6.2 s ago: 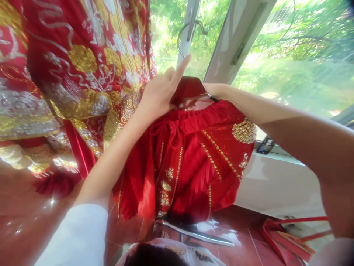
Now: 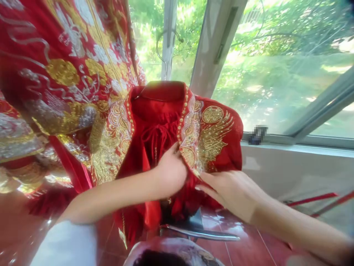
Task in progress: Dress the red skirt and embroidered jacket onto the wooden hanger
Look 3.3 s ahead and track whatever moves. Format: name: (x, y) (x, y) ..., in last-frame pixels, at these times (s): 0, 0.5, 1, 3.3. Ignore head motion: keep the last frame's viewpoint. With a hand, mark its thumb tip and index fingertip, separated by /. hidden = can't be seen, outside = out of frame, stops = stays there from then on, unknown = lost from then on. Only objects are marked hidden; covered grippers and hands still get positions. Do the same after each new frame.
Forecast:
red jacket with gold embroidery: (185, 151) (163, 154) (165, 147) (168, 147)
red pleated skirt: (160, 155) (160, 155) (160, 155) (151, 163)
right hand: (200, 186)/(207, 189) (186, 95)/(193, 102) (206, 101)/(197, 99) (110, 195)/(102, 190)

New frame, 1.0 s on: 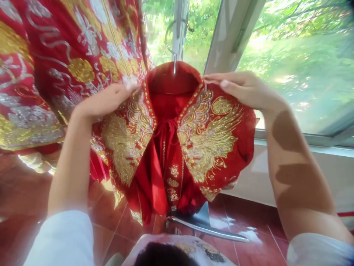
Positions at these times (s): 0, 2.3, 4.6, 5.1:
red jacket with gold embroidery: (171, 140) (175, 141) (165, 146) (163, 139)
red pleated skirt: (167, 170) (155, 158) (188, 162) (179, 177)
left hand: (134, 89)/(125, 105) (73, 177)/(70, 176) (198, 166)/(205, 165) unknown
right hand: (216, 93)/(208, 91) (121, 180)/(113, 176) (237, 177)/(237, 169) (175, 195)/(171, 184)

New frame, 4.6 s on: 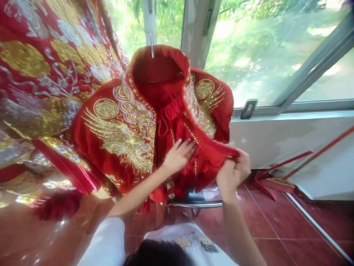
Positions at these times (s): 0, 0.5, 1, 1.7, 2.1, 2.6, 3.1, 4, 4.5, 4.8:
red jacket with gold embroidery: (155, 140) (150, 134) (150, 138) (158, 136) (160, 136) (162, 130) (160, 129) (163, 129) stops
red pleated skirt: (180, 151) (174, 167) (166, 188) stops
right hand: (225, 155)/(224, 148) (175, 186)/(168, 176) (191, 160)/(189, 162) (182, 85)/(186, 84) (192, 62)/(186, 72) (180, 155)/(185, 139) (160, 147)/(162, 133) (181, 189)/(184, 187) (176, 192)/(177, 188) (177, 191)/(178, 188)

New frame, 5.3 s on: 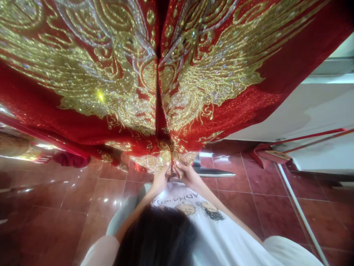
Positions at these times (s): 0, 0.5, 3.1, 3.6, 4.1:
left hand: (168, 162)/(172, 166) (166, 163)/(163, 158) (109, 120)/(103, 110) outside unknown

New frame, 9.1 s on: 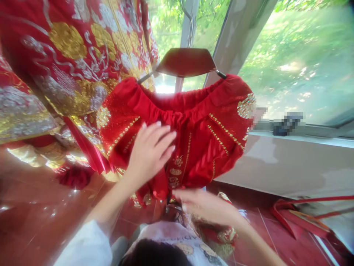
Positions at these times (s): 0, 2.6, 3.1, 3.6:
red pleated skirt: (177, 144) (180, 155) (181, 165) (180, 186)
left hand: (170, 147)/(174, 135) (96, 103)/(93, 105) (119, 132)/(115, 136) (129, 154)/(126, 159)
right hand: (187, 191)/(176, 182) (262, 75)/(255, 81) (249, 117)/(253, 126) (224, 147)/(225, 147)

